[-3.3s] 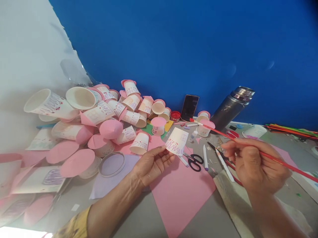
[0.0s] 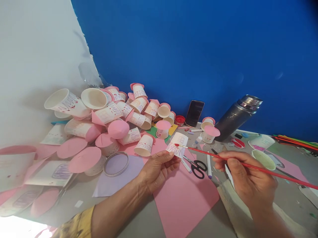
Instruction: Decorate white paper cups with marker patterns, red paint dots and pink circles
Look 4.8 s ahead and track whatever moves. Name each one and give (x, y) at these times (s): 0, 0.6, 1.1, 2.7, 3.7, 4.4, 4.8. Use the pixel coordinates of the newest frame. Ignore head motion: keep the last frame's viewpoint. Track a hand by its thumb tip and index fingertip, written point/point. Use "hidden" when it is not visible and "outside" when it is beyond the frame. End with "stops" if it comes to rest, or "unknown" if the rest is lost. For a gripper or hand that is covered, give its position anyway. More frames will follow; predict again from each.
red paintbrush: (243, 165) (247, 164) (243, 158) hidden (236, 171) (236, 169) (238, 169)
left hand: (173, 154)/(172, 155) (171, 151)/(171, 153) (183, 159)/(178, 163) (178, 159)/(175, 166) (176, 159)/(171, 166) stops
right hand: (230, 158)/(222, 157) (238, 158)/(227, 156) (227, 149)/(218, 147) unknown

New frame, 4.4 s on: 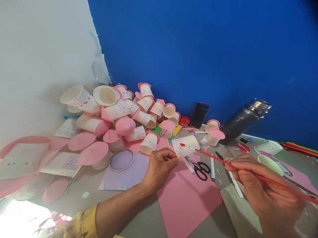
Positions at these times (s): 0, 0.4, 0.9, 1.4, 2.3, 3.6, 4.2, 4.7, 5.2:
left hand: (182, 159)/(175, 165) (181, 159)/(175, 164) (181, 158)/(175, 163) (182, 158)/(176, 162) (183, 157)/(178, 163) (182, 155)/(177, 162) (183, 153)/(177, 161) stops

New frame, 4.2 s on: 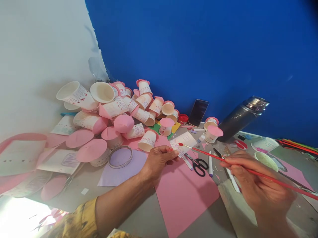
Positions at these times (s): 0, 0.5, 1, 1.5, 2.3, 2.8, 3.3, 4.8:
red paintbrush: (243, 168) (243, 168) (244, 168) (243, 169) (244, 167) (245, 168) (246, 167) (259, 172)

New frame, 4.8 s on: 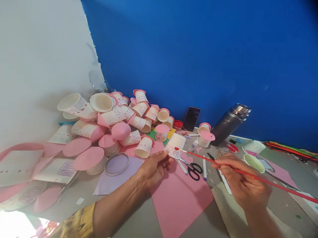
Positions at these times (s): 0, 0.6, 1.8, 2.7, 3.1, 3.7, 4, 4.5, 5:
white patterned paper cup: hidden (175, 146) (174, 144) (184, 150) (192, 159) (179, 148) (171, 138) (170, 137) (167, 140)
red paintbrush: (241, 172) (244, 173) (243, 171) (235, 163) (222, 164) (230, 161) (220, 165) (205, 159) (222, 147)
right hand: (222, 166)/(215, 165) (224, 166)/(218, 164) (226, 164)/(220, 162) (220, 157)/(216, 151) (203, 162)/(205, 150) (215, 155)/(213, 147) (211, 157)/(206, 150) (205, 159)/(195, 148) (222, 154)/(216, 138)

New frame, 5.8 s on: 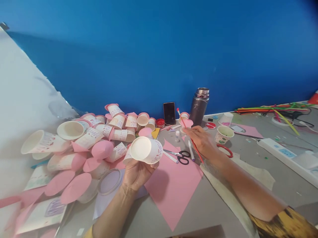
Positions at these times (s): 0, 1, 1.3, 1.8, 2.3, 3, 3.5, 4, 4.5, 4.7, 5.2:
white patterned paper cup: (146, 150) (159, 150) (161, 151) (162, 153) (155, 145) (157, 143) (161, 148) (161, 145) (156, 145) (152, 143) (154, 141)
red paintbrush: (190, 136) (175, 106) (161, 104) (158, 104) stops
left hand: (147, 152)/(145, 139) (148, 149)/(148, 152) (147, 149)/(148, 155) (147, 148)/(148, 154) (145, 147)/(142, 148) (148, 148)/(149, 147) (149, 147)/(155, 150) (152, 151)/(148, 144) (146, 148)/(145, 143) (141, 145)/(142, 145) (143, 145)/(150, 147)
right hand: (191, 136)/(180, 129) (172, 106)/(170, 110) (155, 107)/(157, 106) (153, 108)/(155, 107) (158, 110)/(160, 112) (167, 155)/(164, 158) (168, 154)/(171, 159) (167, 153)/(173, 160) (169, 154)/(168, 153) (169, 159)/(169, 156) (172, 161)/(171, 160)

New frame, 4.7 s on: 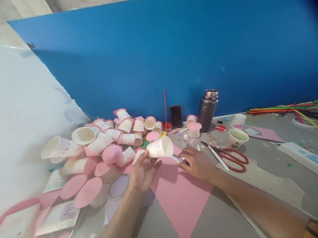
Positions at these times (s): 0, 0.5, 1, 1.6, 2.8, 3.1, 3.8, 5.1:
white patterned paper cup: (160, 147) (162, 145) (168, 139) (173, 139) stops
white marker pen: (176, 159) (174, 161) (175, 172) (177, 172) (177, 172) (177, 172) (177, 172) (175, 169)
small white glue bottle: (185, 139) (185, 139) (185, 139) (185, 139) (193, 136) (189, 138) hidden (194, 136)
left hand: (149, 150)/(150, 149) (151, 149)/(158, 151) (166, 137)/(162, 134) (169, 129)/(168, 131) (169, 172)/(173, 172) (170, 174)/(172, 174) (172, 176)/(173, 174) (168, 169)/(170, 171)
right hand: (177, 164)/(178, 160) (181, 166)/(179, 165) (181, 168)/(182, 170) (183, 164)/(184, 167) (193, 139)/(195, 140) (189, 140)/(192, 142) unknown

